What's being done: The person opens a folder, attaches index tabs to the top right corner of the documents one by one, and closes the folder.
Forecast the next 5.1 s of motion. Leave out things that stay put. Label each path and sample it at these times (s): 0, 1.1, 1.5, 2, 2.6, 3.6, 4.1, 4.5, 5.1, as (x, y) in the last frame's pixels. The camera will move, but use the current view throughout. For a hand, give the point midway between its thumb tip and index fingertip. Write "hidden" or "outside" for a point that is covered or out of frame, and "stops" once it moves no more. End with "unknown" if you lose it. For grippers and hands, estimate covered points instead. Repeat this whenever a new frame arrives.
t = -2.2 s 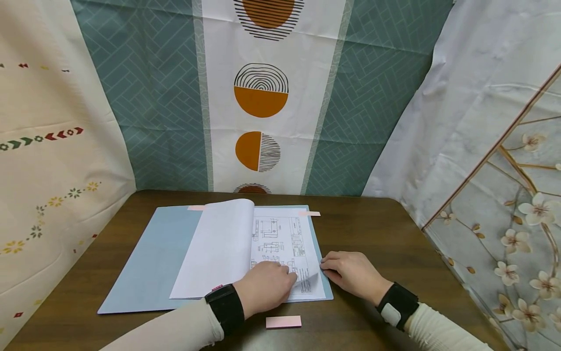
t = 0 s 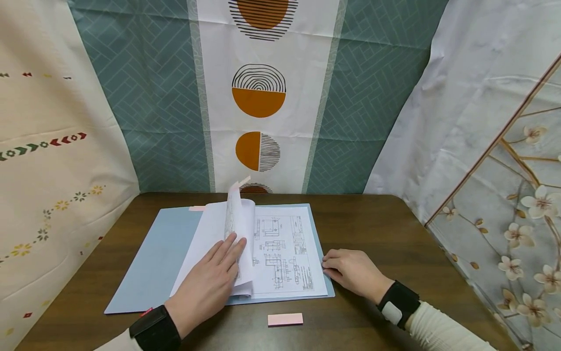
white technical drawing sheet: (236, 232) (219, 242) (219, 244) stops
left hand: (232, 270) (238, 281) (240, 275) (260, 271) (257, 268) (277, 319) (275, 327) (277, 325) (278, 322)

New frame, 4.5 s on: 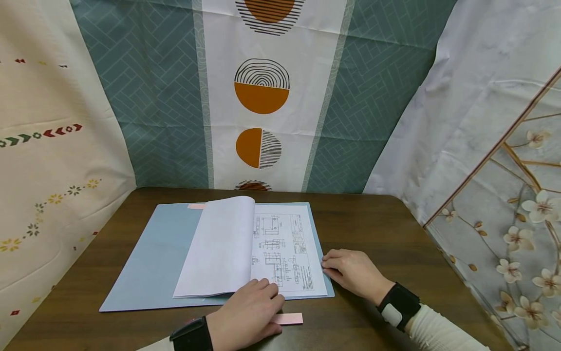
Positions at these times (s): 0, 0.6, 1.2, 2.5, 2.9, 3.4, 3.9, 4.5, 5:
pad of pink index tabs: (287, 319) (288, 320) (289, 312) (286, 258) stops
left hand: (277, 325) (278, 321) (282, 313) (275, 263) (276, 263) stops
right hand: (321, 271) (321, 271) (321, 271) (309, 262) (292, 265) stops

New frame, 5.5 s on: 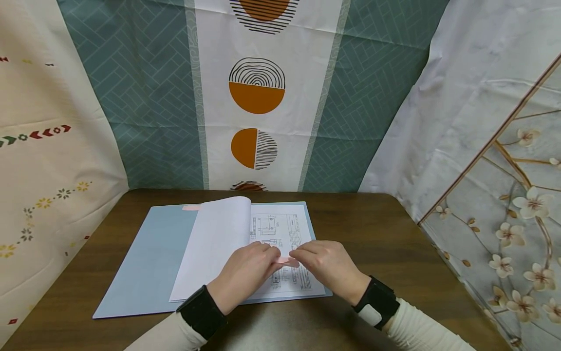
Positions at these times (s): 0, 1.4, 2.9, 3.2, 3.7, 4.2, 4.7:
pad of pink index tabs: (283, 261) (283, 264) (283, 268) (283, 269) (284, 282) (290, 312) (291, 318)
single pink index tab: hidden hidden (283, 258) (288, 254) (299, 246) stops
left hand: (278, 268) (281, 269) (277, 273) (275, 272) (278, 286) (281, 312) (280, 321)
right hand: (291, 261) (288, 265) (289, 259) (294, 255) (306, 250) stops

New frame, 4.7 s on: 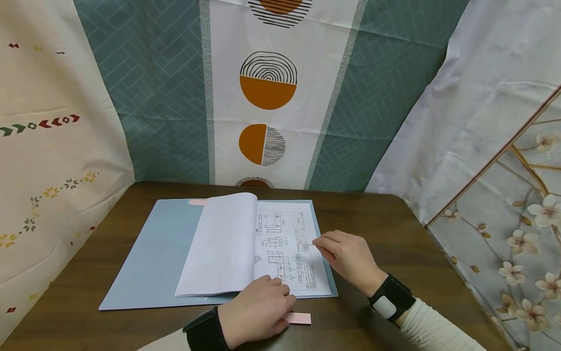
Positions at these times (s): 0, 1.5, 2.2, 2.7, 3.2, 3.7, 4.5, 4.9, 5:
single pink index tab: (308, 245) (316, 228) (310, 209) (309, 205) (308, 207) stops
left hand: (286, 321) (269, 266) (269, 265) (270, 266) (270, 265) (270, 265) (271, 265) (294, 238) (297, 235)
right hand: (313, 249) (322, 229) (314, 211) (313, 204) (311, 206) (312, 210) stops

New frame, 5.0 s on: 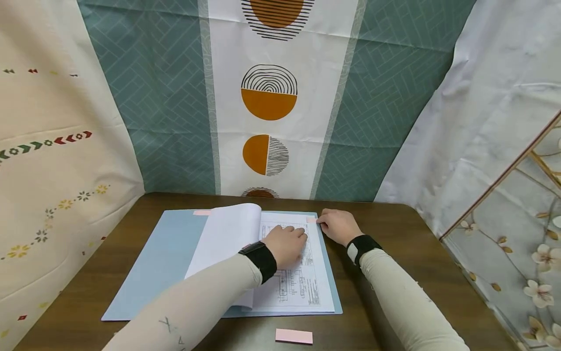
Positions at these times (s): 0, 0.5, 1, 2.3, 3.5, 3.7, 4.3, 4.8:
left hand: (300, 246) (311, 236) (307, 231) (307, 230) (245, 234) (223, 236) (176, 250) (146, 260)
right hand: (317, 224) (318, 224) (318, 224) (318, 224) (325, 261) (327, 271) (332, 295) (333, 308)

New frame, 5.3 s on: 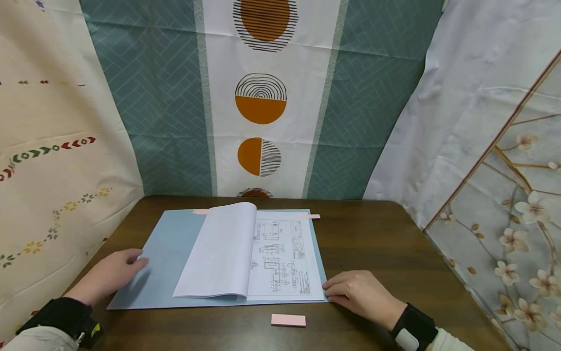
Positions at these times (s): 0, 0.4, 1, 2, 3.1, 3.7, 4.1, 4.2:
light blue folder: (222, 257) (222, 257) (219, 254) (244, 248) (279, 250) (277, 255) stops
white technical drawing sheet: (219, 250) (219, 250) (219, 249) (238, 236) hidden hidden hidden hidden
left hand: (139, 261) (136, 259) (127, 241) (199, 214) (257, 252) (259, 261) stops
right hand: (325, 300) (325, 300) (323, 300) (323, 300) (325, 300) (322, 289) stops

